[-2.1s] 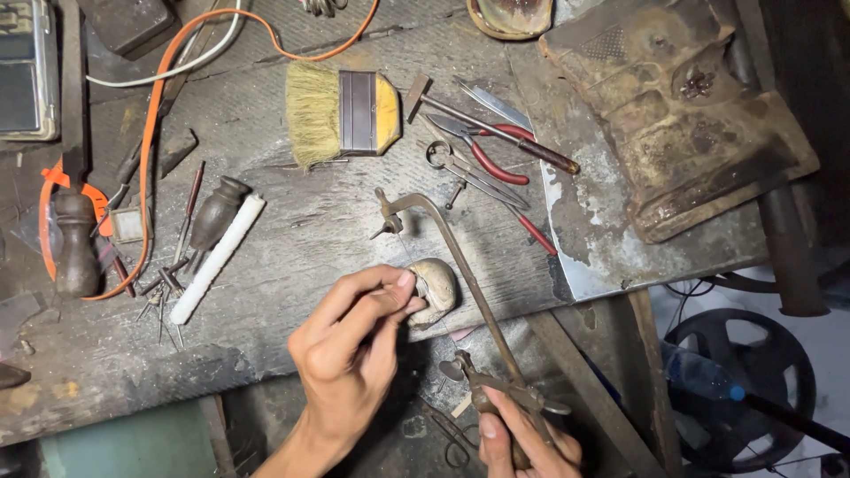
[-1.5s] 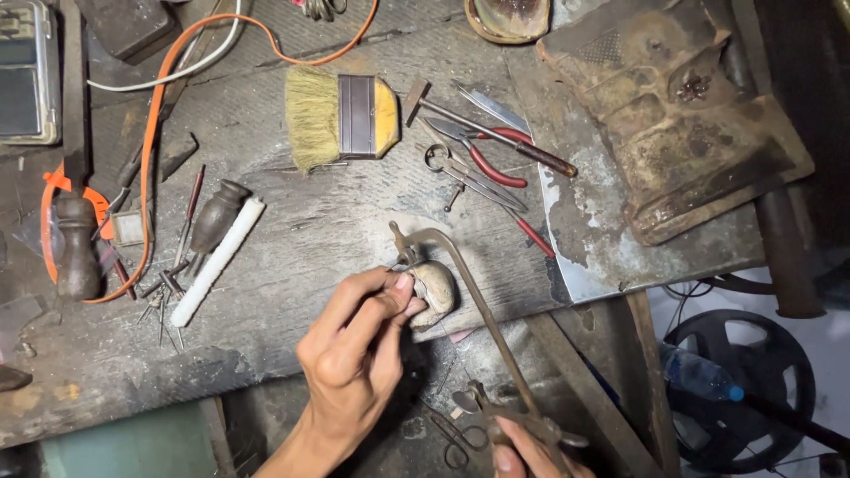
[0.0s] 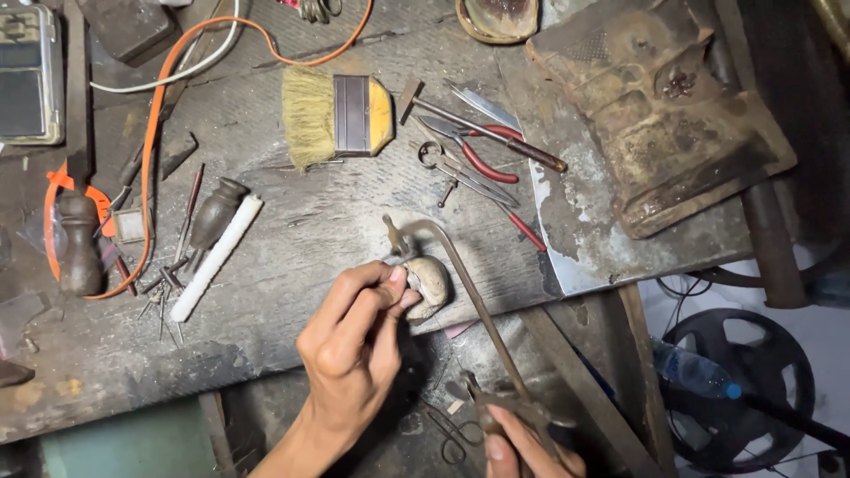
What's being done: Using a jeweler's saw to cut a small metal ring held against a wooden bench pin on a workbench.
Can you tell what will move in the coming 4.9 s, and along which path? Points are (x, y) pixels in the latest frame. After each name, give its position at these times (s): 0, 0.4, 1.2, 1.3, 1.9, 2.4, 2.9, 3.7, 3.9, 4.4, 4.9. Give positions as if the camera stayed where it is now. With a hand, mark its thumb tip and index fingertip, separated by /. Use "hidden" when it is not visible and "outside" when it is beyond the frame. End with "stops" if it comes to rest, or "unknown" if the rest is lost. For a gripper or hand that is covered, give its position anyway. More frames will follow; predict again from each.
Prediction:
jeweler's saw: (494, 336) (495, 333) (492, 322) (488, 314) (487, 311) (496, 335) (496, 330) (483, 316) (490, 334) stops
right hand: (498, 428)/(494, 406) (500, 430)/(496, 406) (497, 423)/(493, 398) (491, 422)/(486, 396) (486, 417)/(483, 394) (494, 430)/(484, 406) (497, 428)/(493, 400) (485, 419)/(482, 394) (496, 428)/(488, 406) (487, 422)/(482, 399) (493, 427)/(489, 399)

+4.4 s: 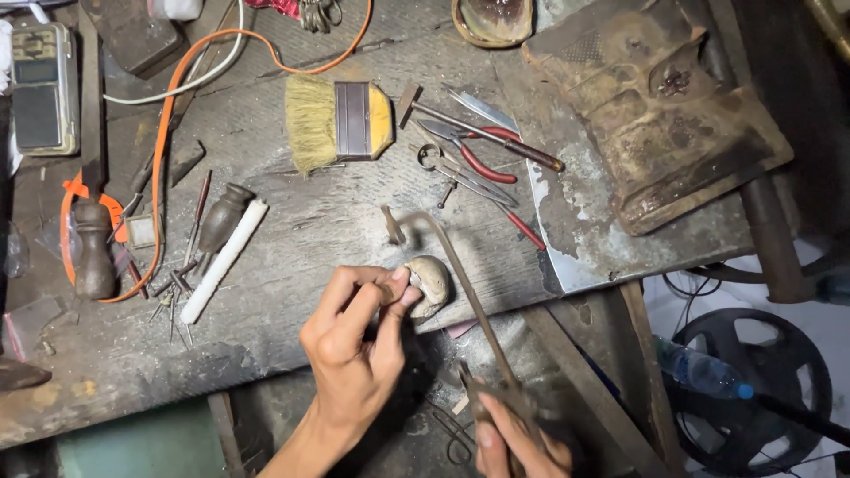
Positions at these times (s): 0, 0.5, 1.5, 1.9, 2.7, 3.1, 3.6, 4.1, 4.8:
right hand: (490, 419)/(484, 396) (496, 423)/(491, 395) (491, 412)/(483, 389) (491, 424)/(485, 398) (496, 422)/(490, 394) (489, 414)/(483, 390) (507, 423)/(490, 405) (493, 419)/(484, 394) (508, 425)/(497, 395)

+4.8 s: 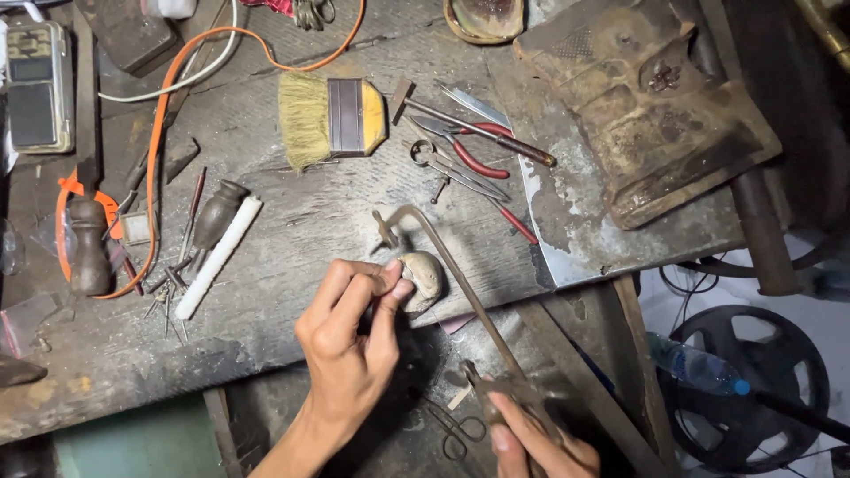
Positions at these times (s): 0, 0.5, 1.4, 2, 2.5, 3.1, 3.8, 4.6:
jeweler's saw: (490, 325) (480, 322) (487, 328) (480, 320) (479, 316) (477, 312) (477, 330) (545, 304)
left hand: (399, 277)/(391, 296) (399, 276)/(392, 297) (396, 282)/(395, 273) (396, 277)/(388, 298) (397, 276)/(387, 299) (394, 277)/(388, 300) (397, 277)/(390, 297) (395, 289)/(391, 273)
right hand: (502, 417)/(491, 388) (490, 416)/(483, 392) (495, 417)/(486, 395) (485, 413)/(477, 391) (482, 412)/(479, 386) (482, 404)/(475, 381) (476, 419)/(473, 395) (529, 384)/(533, 372)

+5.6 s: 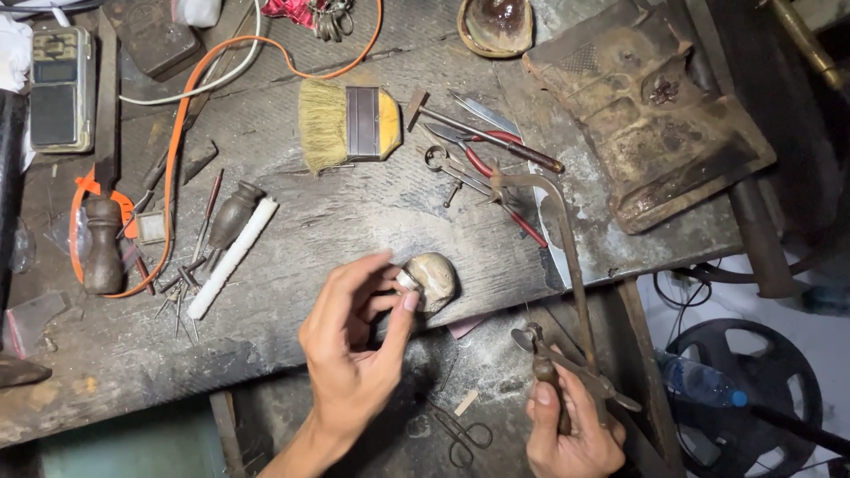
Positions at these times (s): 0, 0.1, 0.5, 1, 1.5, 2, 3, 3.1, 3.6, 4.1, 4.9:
jeweler's saw: (580, 303) (574, 300) (582, 302) (568, 303) (486, 295) (473, 283) (488, 306) (488, 304) (497, 314) (487, 296) (500, 314)
small metal ring: (405, 280) (406, 284) (403, 284) (420, 276) stops
left hand: (412, 297)/(388, 261) (408, 294)/(403, 270) (416, 293)/(402, 290) (423, 287)/(416, 285) (426, 290)/(417, 280) (419, 285)/(412, 285) (417, 286)/(413, 283) (417, 285)/(412, 283) (417, 287)/(414, 285) stops
right hand: (547, 380)/(552, 363) (545, 380)/(550, 363) (549, 381)/(554, 365) (543, 391)/(544, 377) (494, 386)/(494, 370) (477, 376)/(480, 352) (503, 401)/(498, 378) (503, 397)/(498, 374) (518, 403)/(508, 379) (511, 393)/(501, 368) (527, 407)/(517, 383)

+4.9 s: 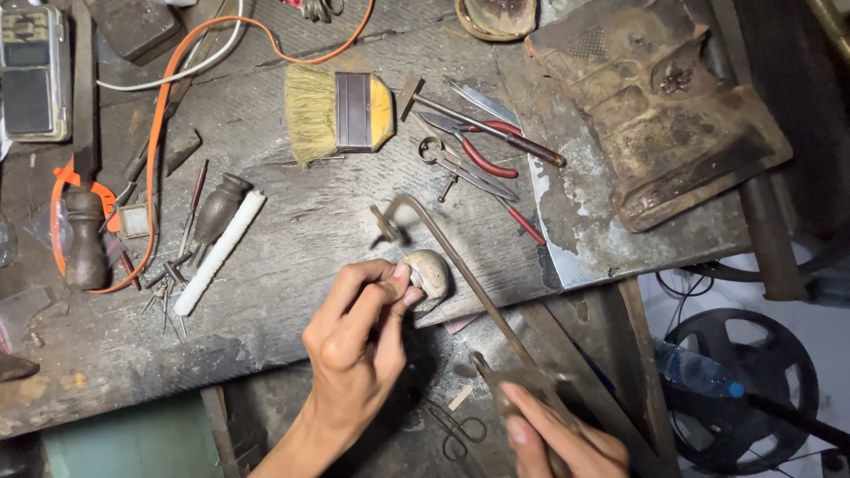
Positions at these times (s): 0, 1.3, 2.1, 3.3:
left hand: (409, 287)/(403, 292) (406, 283)/(397, 309) (410, 287)/(404, 287) (406, 285)/(398, 306)
right hand: (521, 411)/(511, 386) (515, 417)/(503, 395) (507, 418)/(500, 394) (501, 414)/(497, 389)

